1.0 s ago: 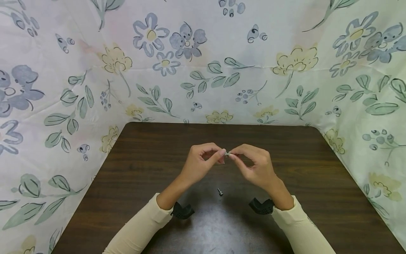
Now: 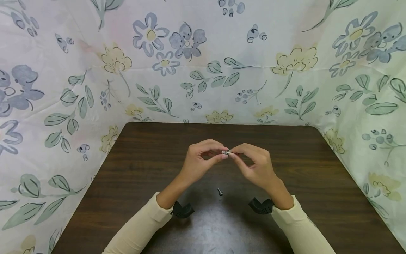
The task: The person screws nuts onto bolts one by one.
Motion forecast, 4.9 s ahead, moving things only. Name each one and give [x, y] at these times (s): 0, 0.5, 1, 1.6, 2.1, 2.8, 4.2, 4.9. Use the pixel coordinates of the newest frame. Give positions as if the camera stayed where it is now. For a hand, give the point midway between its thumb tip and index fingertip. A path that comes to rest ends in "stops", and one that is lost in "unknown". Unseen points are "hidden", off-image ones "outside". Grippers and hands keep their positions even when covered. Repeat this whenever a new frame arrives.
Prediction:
silver bolt with nut: [226, 152] [227, 154] [227, 153] [227, 153] [225, 153] [226, 153] [226, 151] [221, 171]
left hand: [226, 154] [224, 155] [227, 156] [226, 155] [223, 150] [225, 155] [224, 152] [219, 172]
right hand: [229, 156] [228, 157] [231, 156] [230, 157] [229, 157] [229, 157] [229, 154] [222, 173]

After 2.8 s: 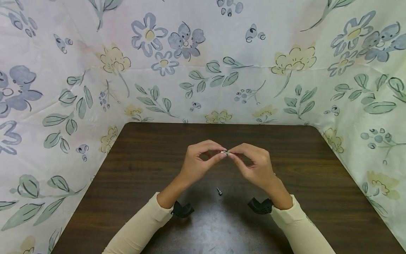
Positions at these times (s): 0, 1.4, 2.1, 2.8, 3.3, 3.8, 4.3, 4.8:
silver bolt with nut: [225, 152] [225, 151] [221, 170] [217, 183] stops
left hand: [224, 154] [223, 152] [218, 172] [216, 184] [217, 184] [221, 174] [239, 167] [253, 172]
right hand: [228, 156] [229, 154] [222, 173] [220, 185] [220, 185] [228, 178] [257, 168] [275, 170]

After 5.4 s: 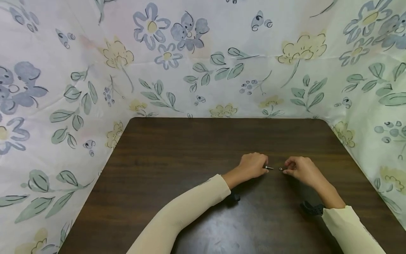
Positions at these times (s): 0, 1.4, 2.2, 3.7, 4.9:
silver bolt: [269, 168] [268, 164] [247, 160] [235, 141] [235, 141]
small silver nut: [281, 169] hidden hidden [244, 141] [240, 141]
left hand: [268, 170] [267, 164] [245, 161] [229, 142] [231, 139]
right hand: [285, 171] [285, 173] [285, 175] [244, 143] [240, 143]

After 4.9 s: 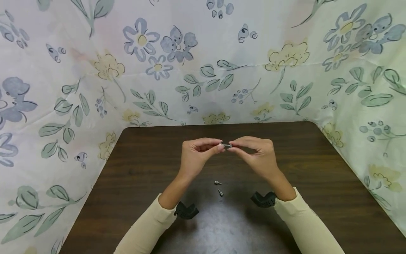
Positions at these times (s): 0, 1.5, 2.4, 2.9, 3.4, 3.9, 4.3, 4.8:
left hand: [222, 144] [225, 152] stops

